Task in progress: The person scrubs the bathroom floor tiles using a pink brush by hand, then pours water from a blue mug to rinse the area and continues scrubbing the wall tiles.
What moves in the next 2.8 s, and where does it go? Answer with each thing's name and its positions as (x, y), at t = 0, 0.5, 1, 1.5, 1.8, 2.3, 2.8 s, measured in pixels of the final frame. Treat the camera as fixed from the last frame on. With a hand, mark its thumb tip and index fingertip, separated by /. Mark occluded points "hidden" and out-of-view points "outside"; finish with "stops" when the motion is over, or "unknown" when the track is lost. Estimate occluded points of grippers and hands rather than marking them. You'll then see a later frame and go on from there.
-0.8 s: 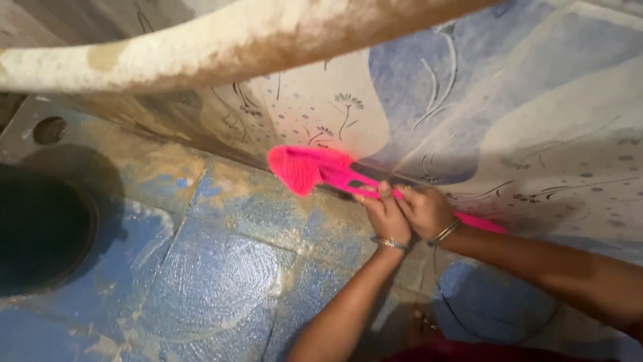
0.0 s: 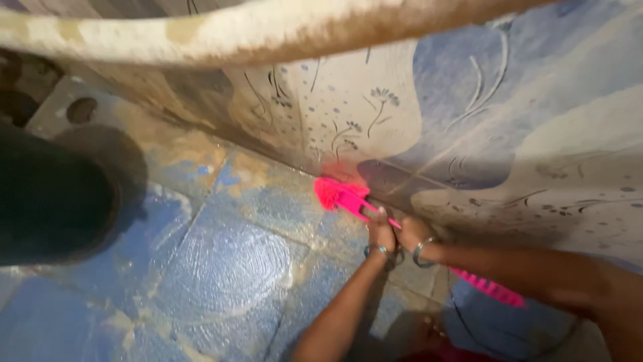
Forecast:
pink scrub brush: (378, 215) (351, 203) (338, 192) (447, 258) (360, 216) (384, 225) (487, 267)
left hand: (379, 204)/(391, 221) (362, 194)/(367, 207) (349, 191)/(348, 194) (460, 260)/(460, 266) (351, 195)/(355, 204) (380, 224)/(391, 233) (386, 259)/(386, 261)
right hand: (389, 223)/(394, 230) (377, 212)/(379, 214) (364, 204)/(364, 200) (465, 281)/(466, 280) (366, 217)/(359, 218) (415, 248)/(425, 244) (525, 304)/(544, 306)

